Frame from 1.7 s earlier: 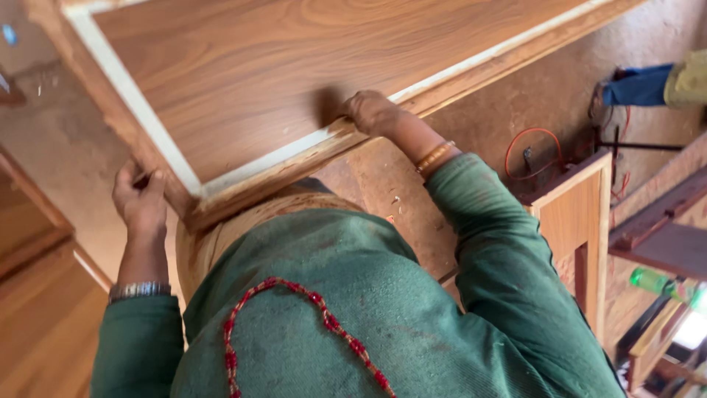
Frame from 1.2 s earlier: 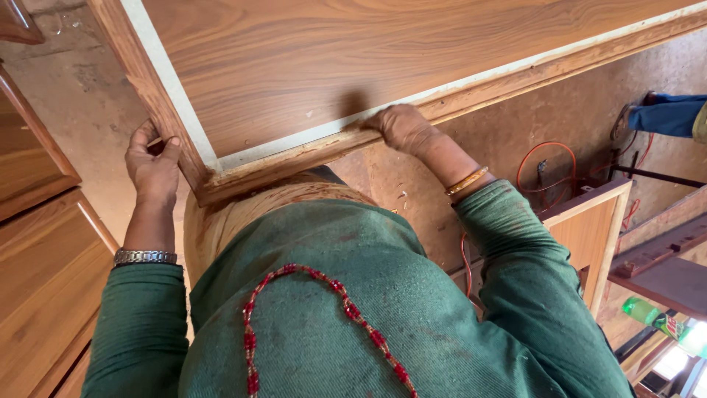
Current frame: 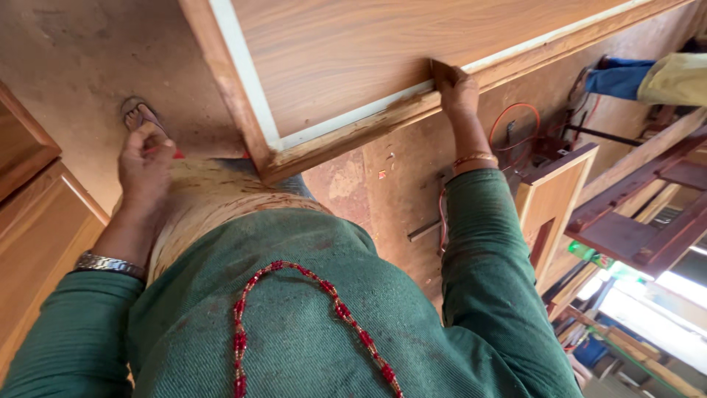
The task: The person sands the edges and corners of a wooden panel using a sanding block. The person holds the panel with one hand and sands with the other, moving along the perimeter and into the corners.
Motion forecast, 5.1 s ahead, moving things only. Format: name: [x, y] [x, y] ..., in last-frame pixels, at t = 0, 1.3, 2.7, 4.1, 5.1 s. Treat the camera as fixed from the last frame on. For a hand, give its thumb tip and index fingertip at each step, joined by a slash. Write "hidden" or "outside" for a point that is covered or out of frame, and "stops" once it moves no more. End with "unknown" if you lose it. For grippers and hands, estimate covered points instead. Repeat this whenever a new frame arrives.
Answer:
flat brown sanding card: [442, 73] [361, 114] [379, 115] [324, 157] [375, 104]
left hand: [172, 142]/[159, 126] [112, 142]/[102, 129] [109, 149]/[98, 137] [76, 157]/[66, 148] [69, 168]/[61, 159]
right hand: [440, 77]/[445, 69] [365, 124]/[355, 107] [390, 114]/[370, 112] [327, 153]/[320, 148] [376, 114]/[380, 99]

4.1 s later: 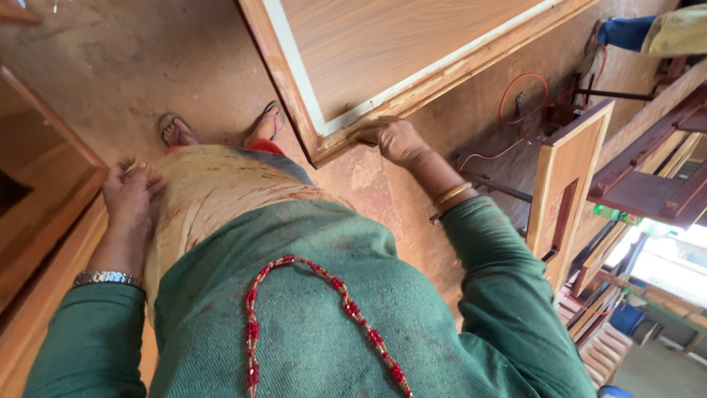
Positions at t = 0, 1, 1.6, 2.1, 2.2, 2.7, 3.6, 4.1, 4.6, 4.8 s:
flat brown sanding card: [363, 135] [400, 84] [333, 124] [334, 140] [331, 151] [342, 135] [395, 95] [340, 116] [341, 129] [359, 118]
left hand: [145, 162]/[133, 156] [140, 172]/[130, 166] [143, 165]/[135, 159] [142, 156]/[133, 151] [142, 157]/[133, 153] [145, 165]/[138, 160] [130, 166]/[123, 161] [133, 166]/[127, 162] [135, 162]/[129, 157] [134, 157]/[127, 153]
right hand: [366, 131]/[358, 128] [402, 92]/[404, 78] [335, 130]/[328, 116] [345, 146]/[331, 133] [339, 155]/[328, 142] [344, 137]/[334, 133] [390, 101]/[386, 88] [346, 122]/[340, 108] [341, 132]/[337, 125] [362, 122]/[356, 118]

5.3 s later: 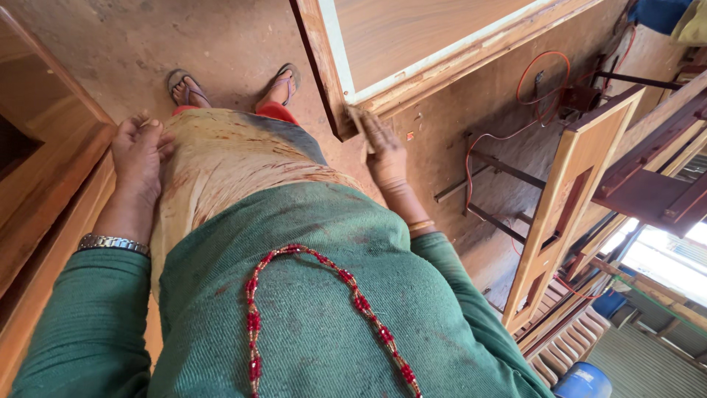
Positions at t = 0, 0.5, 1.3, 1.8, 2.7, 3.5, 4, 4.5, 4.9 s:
flat brown sanding card: [358, 124] [380, 112] [394, 92] [374, 86] outside [668, 108] [643, 159] [590, 173] [565, 155]
left hand: [157, 121]/[149, 116] [161, 116]/[153, 109] [214, 115]/[216, 110] [356, 107]/[358, 114] outside [627, 141]/[625, 105] [603, 181]/[598, 167] [540, 168]/[530, 174] [538, 157]/[526, 164]
right hand: [373, 140]/[363, 115] [382, 120]/[379, 102] [391, 97]/[387, 90] [390, 100]/[370, 78] [679, 389]/outside [623, 286]/[682, 229] [589, 247]/[634, 202] [585, 194]/[581, 160] [566, 161]/[563, 150]

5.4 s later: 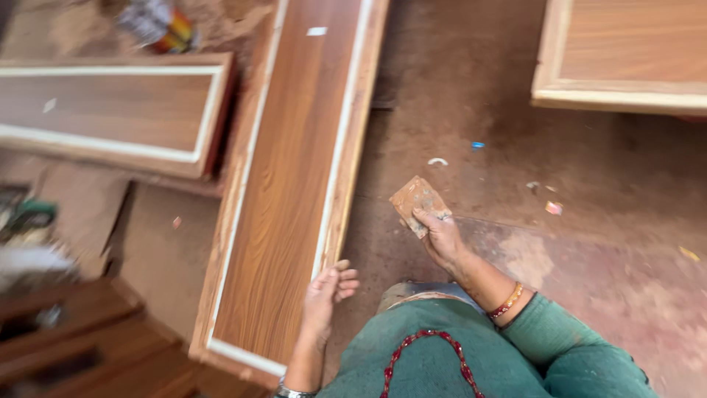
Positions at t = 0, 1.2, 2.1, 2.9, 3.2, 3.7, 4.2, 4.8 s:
flat brown sanding card: [419, 205] [378, 153] [372, 133] [390, 211] [368, 235] [352, 228] [343, 246] [349, 223]
left hand: [334, 272]/[345, 266] [327, 140]/[313, 125] [325, 138]/[313, 122] [316, 154]/[307, 140] [309, 218]/[298, 201] [308, 222]/[297, 205] stops
right hand: [417, 212]/[413, 199] [375, 157]/[377, 148] [374, 142]/[371, 129] [396, 210]/[393, 204] [369, 241]/[370, 232] [350, 237]/[353, 224] [356, 252]/[345, 234] [350, 230]/[348, 214]

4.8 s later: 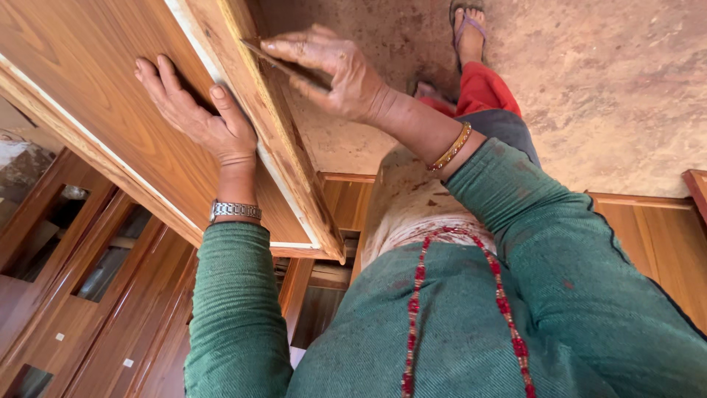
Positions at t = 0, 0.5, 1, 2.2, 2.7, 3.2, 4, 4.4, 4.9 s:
flat brown sanding card: [282, 66] [318, 128] [332, 151] [310, 170] [328, 180] [346, 172] [331, 206] [320, 183] [327, 186]
left hand: [213, 87]/[156, 59] [197, 70]/[142, 41] [177, 53]/[127, 38] [178, 52]/[144, 39] [184, 65]/[164, 51] [159, 82]/[144, 63] [248, 163]/[218, 141] [247, 157]/[214, 137] [251, 157]/[215, 136]
right hand: [292, 78]/[267, 47] [319, 125]/[300, 117] [336, 165]/[332, 144] [323, 170]/[304, 167] [343, 182]/[322, 179] [347, 184]/[342, 166] [336, 213]/[323, 200] [337, 185]/[320, 178] [338, 193]/[327, 179]

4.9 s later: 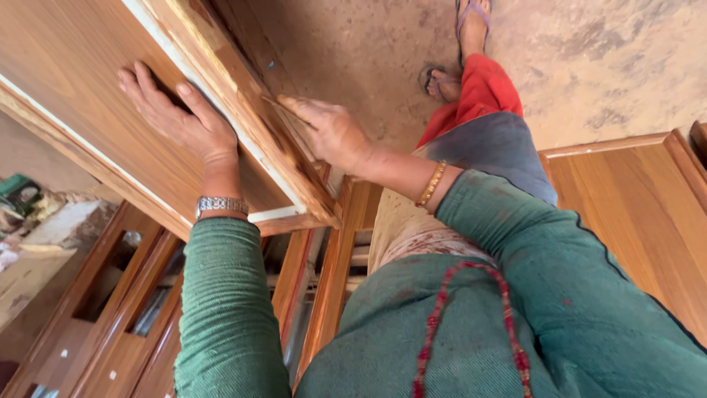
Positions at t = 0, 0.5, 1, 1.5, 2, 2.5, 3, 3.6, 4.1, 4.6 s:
flat brown sanding card: [287, 111] [289, 99] [295, 104] [295, 97] [348, 131] [360, 142] [294, 101] [293, 101] [270, 119] [280, 82]
left hand: [180, 81]/[134, 61] [183, 82]/[136, 64] [180, 85]/[132, 67] [181, 82]/[132, 64] [180, 86]/[134, 70] [176, 87]/[134, 69] [176, 86]/[132, 70] [178, 89]/[134, 73] [183, 91]/[138, 80] [183, 85]/[133, 68]
right hand: [305, 121]/[283, 98] [316, 101]/[284, 88] [312, 111]/[286, 97] [313, 101]/[284, 90] [354, 144]/[342, 127] [364, 152]/[359, 131] [309, 114]/[288, 94] [308, 108]/[287, 90] [295, 134]/[273, 105] [296, 88]/[269, 74]

